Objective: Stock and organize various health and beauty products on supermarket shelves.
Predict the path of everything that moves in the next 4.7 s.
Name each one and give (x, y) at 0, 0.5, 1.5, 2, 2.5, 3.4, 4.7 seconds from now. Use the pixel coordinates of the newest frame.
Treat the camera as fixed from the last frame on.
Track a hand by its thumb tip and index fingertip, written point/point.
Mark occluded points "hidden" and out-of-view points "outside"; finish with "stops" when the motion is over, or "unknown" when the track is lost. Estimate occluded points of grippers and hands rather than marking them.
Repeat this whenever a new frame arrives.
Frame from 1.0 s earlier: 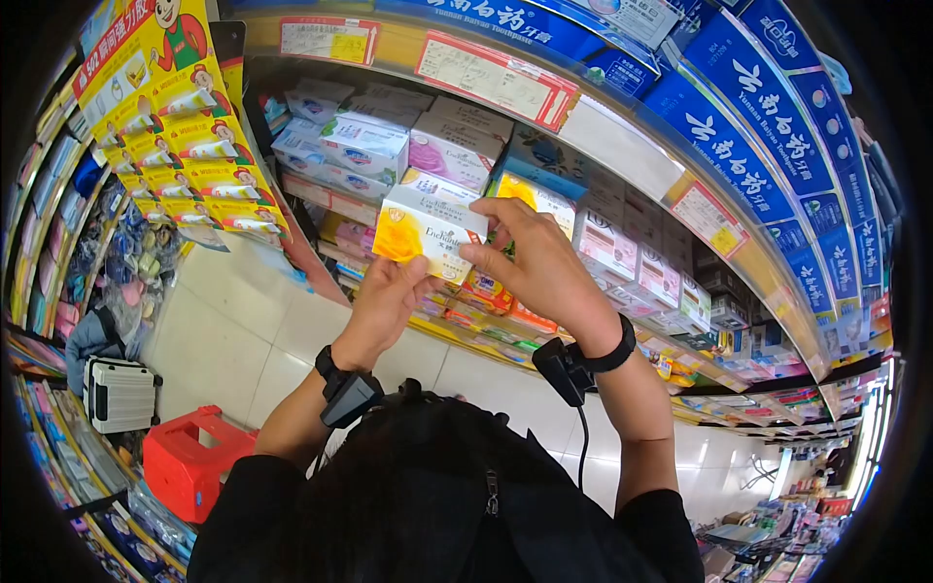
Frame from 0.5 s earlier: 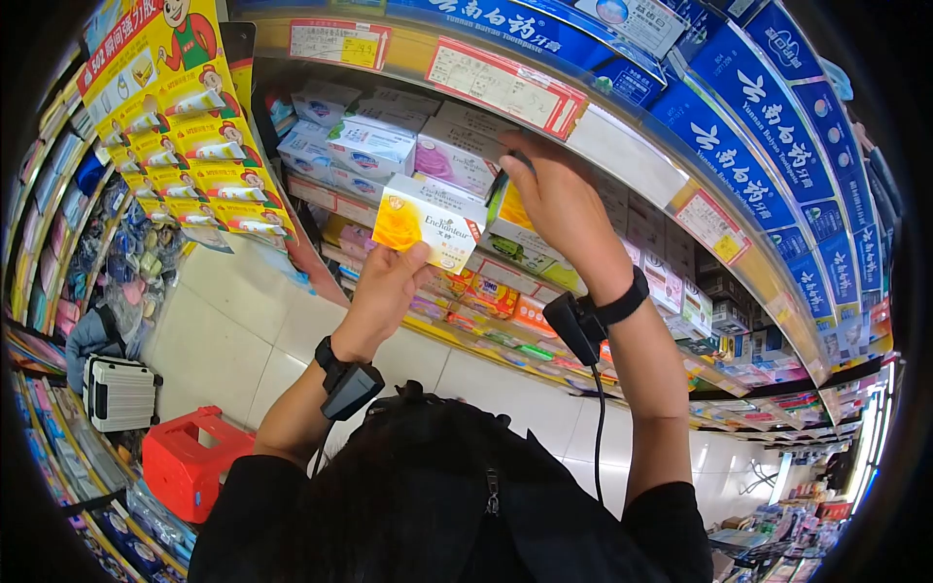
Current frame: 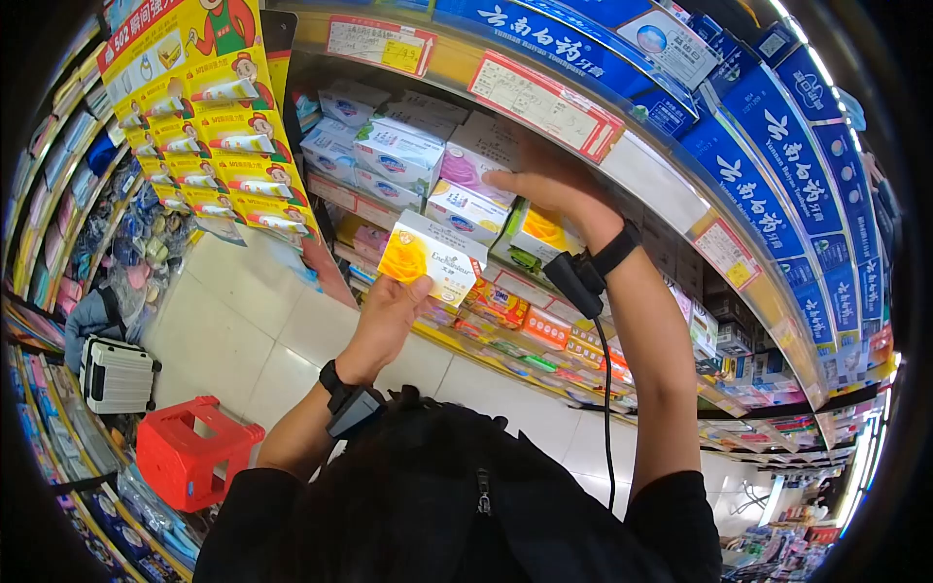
white and yellow Enchanteur soap box: (432, 259) (445, 248) (469, 190) (479, 191) stops
left hand: (424, 278)/(429, 258) (435, 268)/(438, 247) (446, 239)/(437, 209) (446, 233)/(451, 222) (503, 280)/(510, 284) (524, 237)/(535, 258) (521, 262)/(530, 252)
right hand: (482, 182)/(508, 123) (487, 178)/(513, 129) (483, 200)/(489, 167) (547, 246)/(553, 219) (628, 343)/(634, 328) (577, 299)/(586, 266) (588, 247)/(600, 215)

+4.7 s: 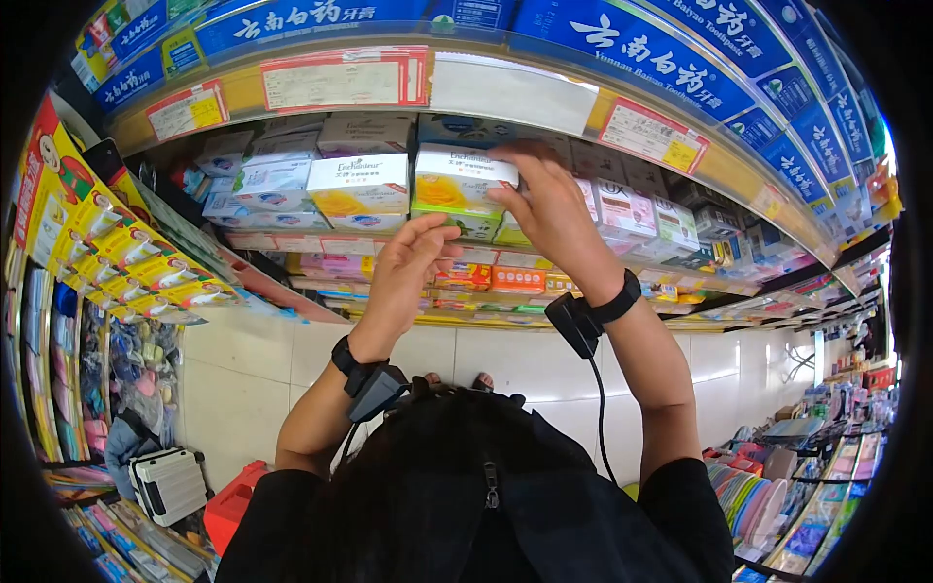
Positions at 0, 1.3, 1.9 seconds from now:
left hand: (436, 234)/(446, 218) (460, 256)/(473, 248) (586, 327)/(591, 326)
right hand: (496, 190)/(495, 151) (598, 224)/(612, 169) (706, 339)/(717, 321)

